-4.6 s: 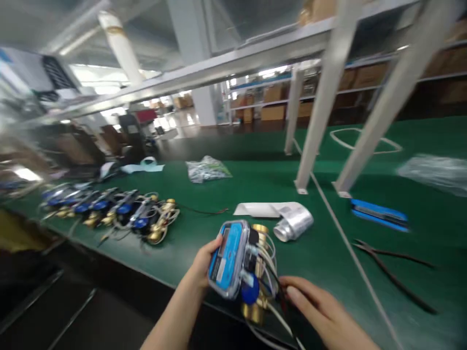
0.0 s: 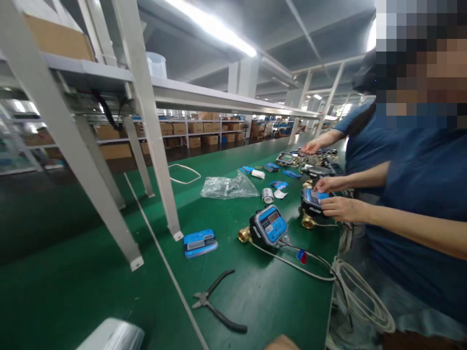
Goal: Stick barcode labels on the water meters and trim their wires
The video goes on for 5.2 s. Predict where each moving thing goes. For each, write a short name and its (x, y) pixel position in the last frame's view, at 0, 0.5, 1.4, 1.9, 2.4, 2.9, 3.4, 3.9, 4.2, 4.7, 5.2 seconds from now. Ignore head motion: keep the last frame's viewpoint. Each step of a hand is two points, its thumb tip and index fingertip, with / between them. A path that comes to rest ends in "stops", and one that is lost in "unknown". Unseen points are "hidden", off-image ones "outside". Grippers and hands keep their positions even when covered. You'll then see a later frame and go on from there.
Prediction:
blue-faced brass water meter with cables: (267, 227) (261, 222) outside outside outside outside outside outside outside hidden hidden
roll of barcode labels: (113, 337) (113, 337) (113, 337) (113, 337) (113, 337) outside outside outside hidden hidden hidden

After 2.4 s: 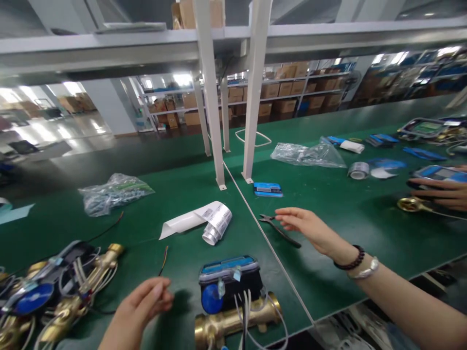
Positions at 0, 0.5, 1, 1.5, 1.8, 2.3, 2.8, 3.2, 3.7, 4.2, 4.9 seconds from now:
blue-faced brass water meter with cables: (232, 297) (232, 297) (232, 297) (232, 297) (229, 295) (238, 323) (231, 319) (232, 321) (235, 322) (229, 313) (206, 299)
roll of barcode labels: (215, 223) (215, 220) (217, 225) (224, 217) (231, 226) stops
small barcode label: hidden hidden (219, 217) (243, 209) (280, 229) (251, 311) (237, 324) (239, 331) (242, 326) (230, 300) hidden
left hand: (174, 269)/(175, 271) (215, 219)/(214, 209) (211, 206)/(212, 217) (220, 220)/(212, 206) (259, 291)/(260, 252) (236, 348)/(211, 304) (234, 338)/(202, 292) (235, 338)/(206, 294) (239, 340)/(212, 295) (225, 318)/(213, 264) outside
right hand: (276, 219)/(272, 213) (223, 210)/(216, 201) (218, 214)/(216, 215) (244, 212)/(242, 214) (294, 227)/(289, 227) (257, 292)/(255, 262) (245, 302)/(247, 270) (249, 306)/(251, 275) (253, 300)/(255, 277) (231, 275)/(227, 227) (277, 246)/(275, 217)

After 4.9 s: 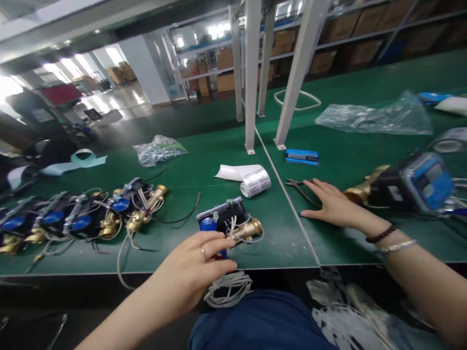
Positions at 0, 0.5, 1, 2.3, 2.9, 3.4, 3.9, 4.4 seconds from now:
black-handled wire cutters: (303, 190) (303, 190) (325, 221) (312, 274) (309, 279) (329, 265) (303, 204) (303, 204)
right hand: (298, 207)/(302, 183) (297, 193)/(294, 181) (304, 228)/(301, 217) (295, 282)/(289, 251) (292, 284)/(281, 260) (314, 264)/(307, 248) (281, 204)/(280, 187) (239, 220)/(218, 205)

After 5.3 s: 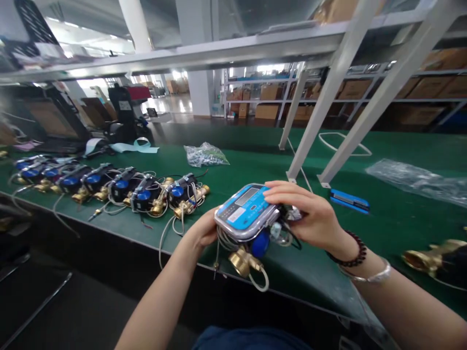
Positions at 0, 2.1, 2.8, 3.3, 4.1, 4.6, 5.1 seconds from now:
blue-faced brass water meter with cables: (184, 194) (166, 200) hidden hidden hidden (175, 192) (175, 192)
blue-faced brass water meter with cables: (247, 222) hidden hidden hidden (180, 192) stops
blue-faced brass water meter with cables: (447, 264) (447, 264) (447, 264) outside outside (270, 237) (275, 235)
black-handled wire cutters: (293, 236) (293, 236) (293, 236) (293, 236) (293, 236) (293, 236) (331, 213)
left hand: (229, 206)/(235, 210) (176, 206)/(164, 192) unknown

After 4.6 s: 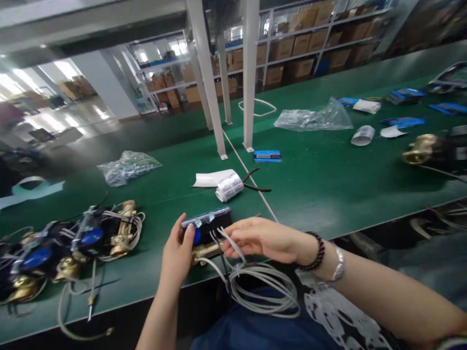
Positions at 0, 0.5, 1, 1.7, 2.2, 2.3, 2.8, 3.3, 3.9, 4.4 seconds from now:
black-handled wire cutters: (252, 182) (250, 181) (292, 201) (403, 314) (371, 308) (363, 310) (368, 305) (381, 297) (380, 288) (343, 301)
left hand: (190, 224)/(184, 217) (253, 258)/(255, 256) (237, 291)/(239, 285) (325, 311)/(337, 307) (325, 299)/(312, 262) (327, 299)/(316, 267) (330, 296)/(319, 273) (324, 303)/(337, 313) (337, 298)/(337, 326) (325, 281)/(325, 291)
right hand: (231, 236)/(223, 243) (249, 192)/(245, 175) (297, 199)/(286, 204) (372, 318)/(365, 305) (330, 305)/(330, 298) (331, 308)/(331, 301) (329, 313)/(335, 300) (341, 299)/(344, 295) (339, 297)/(343, 294) (330, 323)/(315, 295)

